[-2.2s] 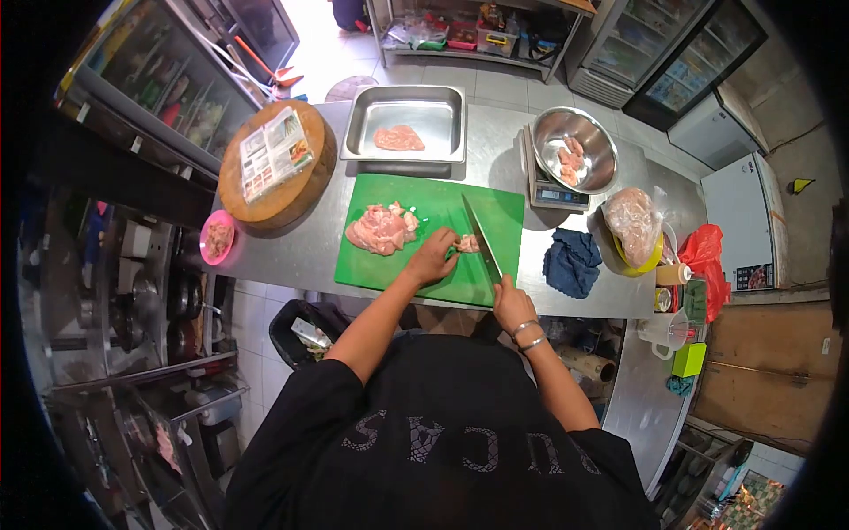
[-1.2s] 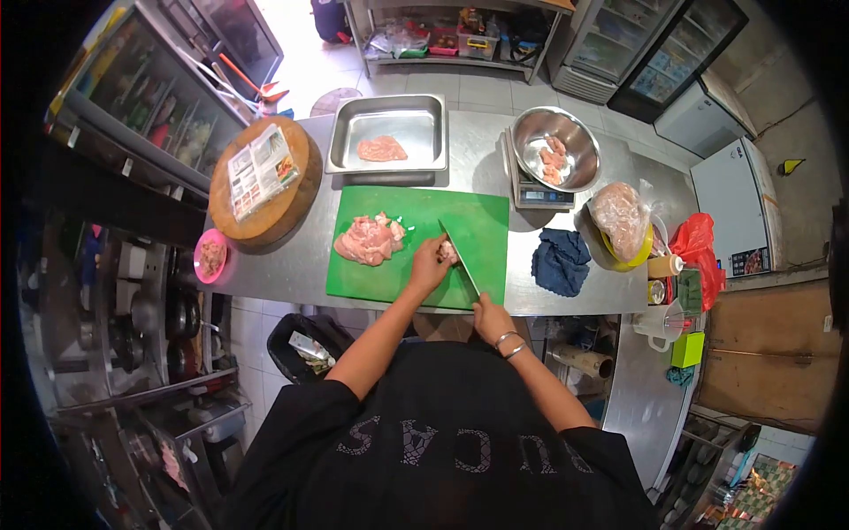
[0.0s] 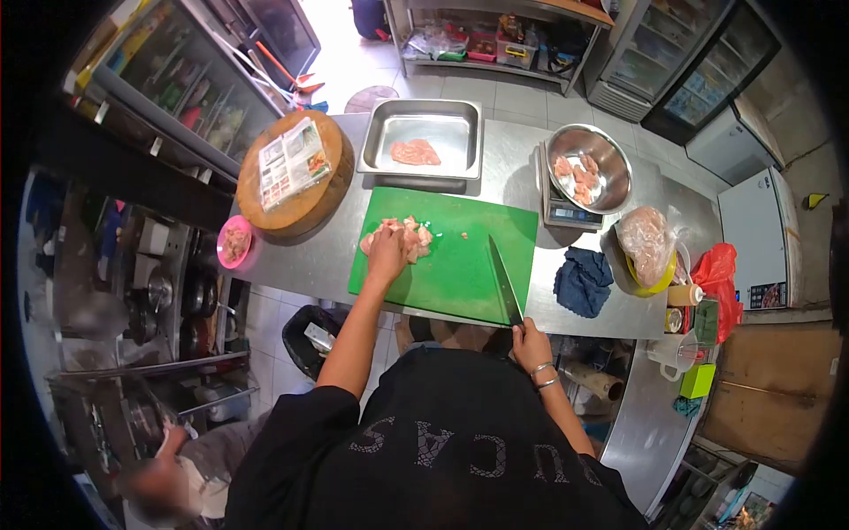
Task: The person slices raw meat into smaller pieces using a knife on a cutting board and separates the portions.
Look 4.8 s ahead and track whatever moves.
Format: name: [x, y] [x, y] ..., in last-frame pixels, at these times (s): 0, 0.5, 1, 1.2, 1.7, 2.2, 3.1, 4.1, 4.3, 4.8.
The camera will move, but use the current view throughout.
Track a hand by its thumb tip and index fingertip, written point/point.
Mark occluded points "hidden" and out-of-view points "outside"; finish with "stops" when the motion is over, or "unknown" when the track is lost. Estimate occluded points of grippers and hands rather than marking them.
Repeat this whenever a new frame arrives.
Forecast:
large kitchen knife: [507, 286] [491, 277] [505, 290] [507, 289] [506, 302] [496, 278] [485, 287] [481, 300] [481, 299] [531, 286]
raw chicken piece: hidden [397, 240] [477, 278] [477, 277] [480, 282] [477, 277] [472, 276] [464, 270] [455, 264] [497, 266]
left hand: [408, 242]/[402, 234] [409, 234]/[403, 230] [469, 266]/[465, 263] [465, 266]/[456, 259] [478, 282]/[480, 274] [467, 285]/[467, 277] [463, 285]/[461, 276] [473, 276]/[458, 260] [460, 275]/[448, 256] [495, 283]/[493, 259]
right hand: [515, 325]/[523, 326] [505, 315]/[512, 319] [521, 319]/[525, 328] [518, 324]/[526, 329] [526, 335]/[532, 335] [515, 319]/[522, 316] [507, 322]/[513, 319] [496, 325]/[506, 329] [502, 332]/[511, 334] [537, 323]/[543, 331]

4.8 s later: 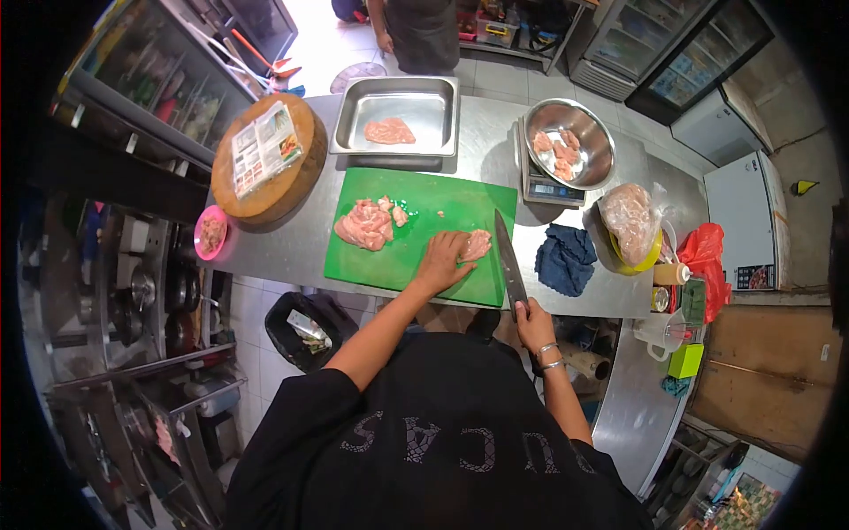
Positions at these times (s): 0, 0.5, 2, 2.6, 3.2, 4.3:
large kitchen knife: [511, 265] [510, 274] [494, 262] [484, 244] [506, 244] [465, 248]
raw chicken piece: [475, 245] [485, 239] [478, 244] [471, 248] [474, 247] [455, 225]
left hand: [472, 263]/[470, 238] [485, 254]/[487, 243] [467, 261]/[467, 252] [456, 265]/[455, 255] [452, 248]/[452, 227] [459, 236]/[455, 207]
right hand: [518, 303]/[525, 311] [532, 308]/[538, 309] [515, 301]/[524, 300] [503, 283]/[511, 282] [516, 285]/[523, 286] [470, 280]/[475, 278]

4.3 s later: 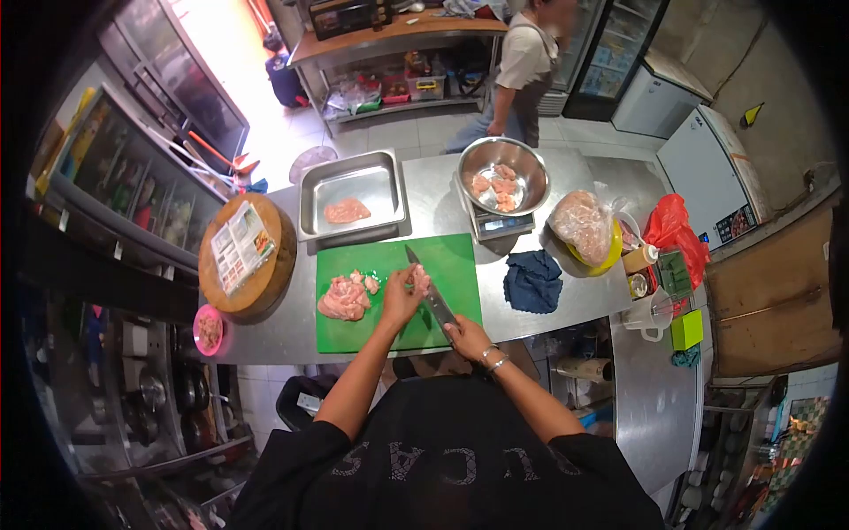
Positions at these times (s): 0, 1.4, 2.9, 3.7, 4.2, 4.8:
large kitchen knife: [434, 298] [461, 319] [451, 326] [452, 325] [436, 314] [443, 301]
raw chicken strip: hidden [333, 303] [420, 309] [428, 311] [420, 307] [422, 307]
left hand: [426, 288]/[415, 264] [336, 306]/[324, 296] [410, 308]/[398, 301] [423, 317]/[420, 310] [418, 317]/[414, 308] [421, 317]/[411, 307]
right hand: [446, 325]/[450, 322] [483, 351]/[493, 346] [470, 342]/[478, 344] [477, 351]/[483, 346] [463, 343]/[471, 339] [463, 334]/[472, 331]

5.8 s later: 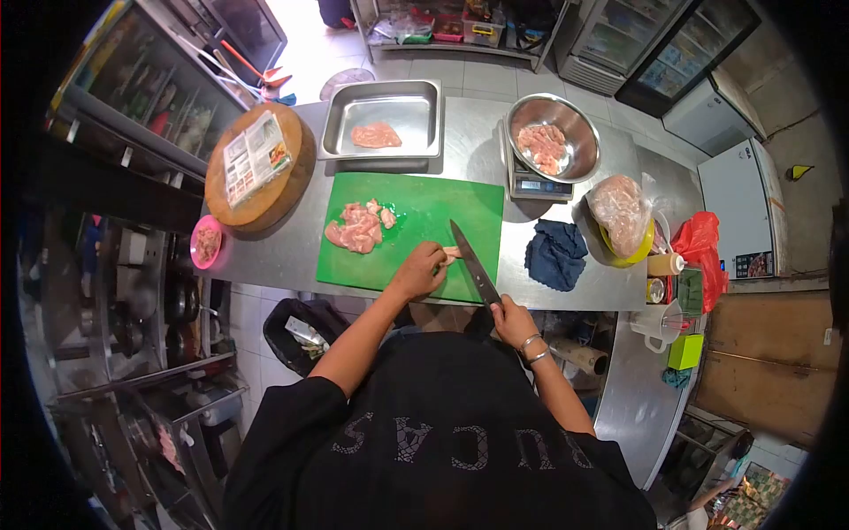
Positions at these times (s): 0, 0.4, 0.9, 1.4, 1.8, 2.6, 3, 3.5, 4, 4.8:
large kitchen knife: [476, 270] [476, 278] [466, 269] [456, 253] [443, 254] [508, 244] [538, 256] [475, 267] stops
raw chicken strip: [451, 253] [458, 256] [457, 253] [449, 255] [453, 252] [495, 190] hidden hidden hidden hidden
left hand: [444, 266]/[444, 259] [457, 261]/[459, 256] [447, 264]/[445, 259] [439, 270]/[439, 261] [440, 268]/[441, 260] [503, 197]/[496, 178] [482, 152]/[474, 139] [349, 233]/[344, 229] [359, 234]/[347, 231] [358, 225]/[349, 216]
right hand: [494, 305]/[502, 306] [492, 313]/[500, 313] [488, 307]/[496, 306] [477, 295]/[485, 291] [465, 293]/[471, 290] [501, 289]/[507, 296] [531, 301]/[533, 304] [492, 306]/[500, 308] stops

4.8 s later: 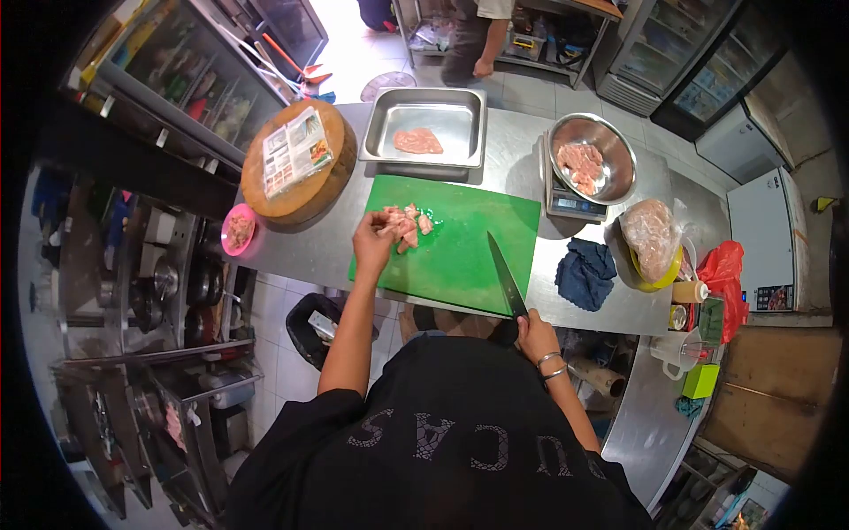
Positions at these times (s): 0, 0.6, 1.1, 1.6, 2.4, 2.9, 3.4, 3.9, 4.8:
large kitchen knife: [507, 280] [491, 281] [535, 270] [504, 298] [508, 294] [502, 291] [497, 274] [490, 297] [527, 297]
raw chicken chunk: [389, 224] [443, 246] [499, 280] [490, 285] [495, 292] [494, 288] [490, 289] [478, 272] [510, 269]
left hand: [397, 229]/[388, 218] [443, 252]/[438, 235] [490, 278]/[500, 261] [472, 252]/[476, 239] [489, 293]/[494, 281] [485, 293]/[486, 285] [486, 292]/[488, 282] [488, 281]/[479, 265] [509, 280]/[510, 273]
right hand: [521, 319]/[528, 320] [509, 316]/[519, 323] [539, 301]/[538, 315] [516, 323]/[523, 333] [519, 336]/[526, 337] [517, 333]/[525, 334] [507, 309]/[515, 312] [502, 326]/[506, 323] [544, 332]/[552, 333]

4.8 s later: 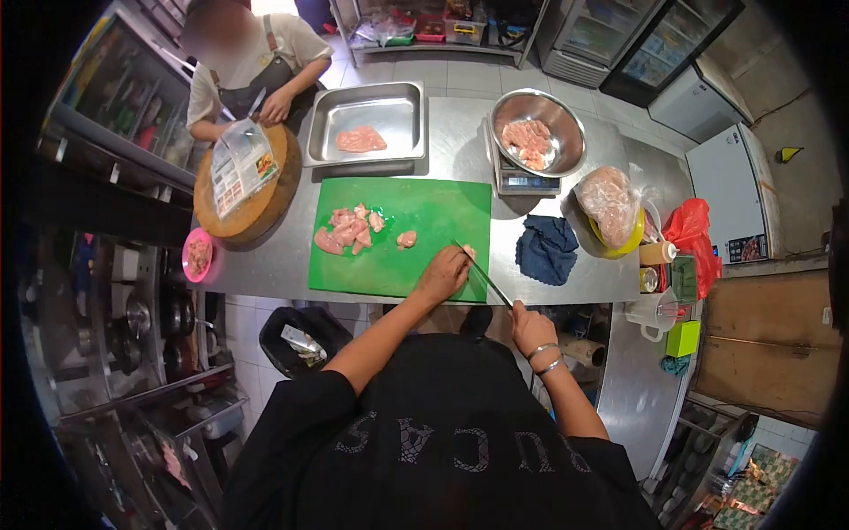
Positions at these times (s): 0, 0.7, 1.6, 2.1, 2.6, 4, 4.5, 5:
large kitchen knife: [488, 281] [466, 262] [464, 271] [480, 253] [460, 271] [560, 285] [573, 292] [564, 270]
raw chicken chunk: [467, 254] [465, 256] [458, 260] [456, 262] [448, 258] hidden hidden hidden
left hand: [467, 266]/[467, 259] [458, 275]/[459, 266] [443, 278]/[441, 270] [443, 280]/[439, 265] [452, 269]/[447, 242] [527, 219]/[525, 200] [565, 216]/[563, 204] [568, 223]/[563, 215]
right hand: [510, 313]/[519, 313] [485, 299]/[493, 298] [487, 309]/[496, 306] [495, 298]/[503, 298] [474, 305]/[481, 305] [556, 322]/[557, 325] [569, 323]/[567, 326] [563, 298]/[563, 302]

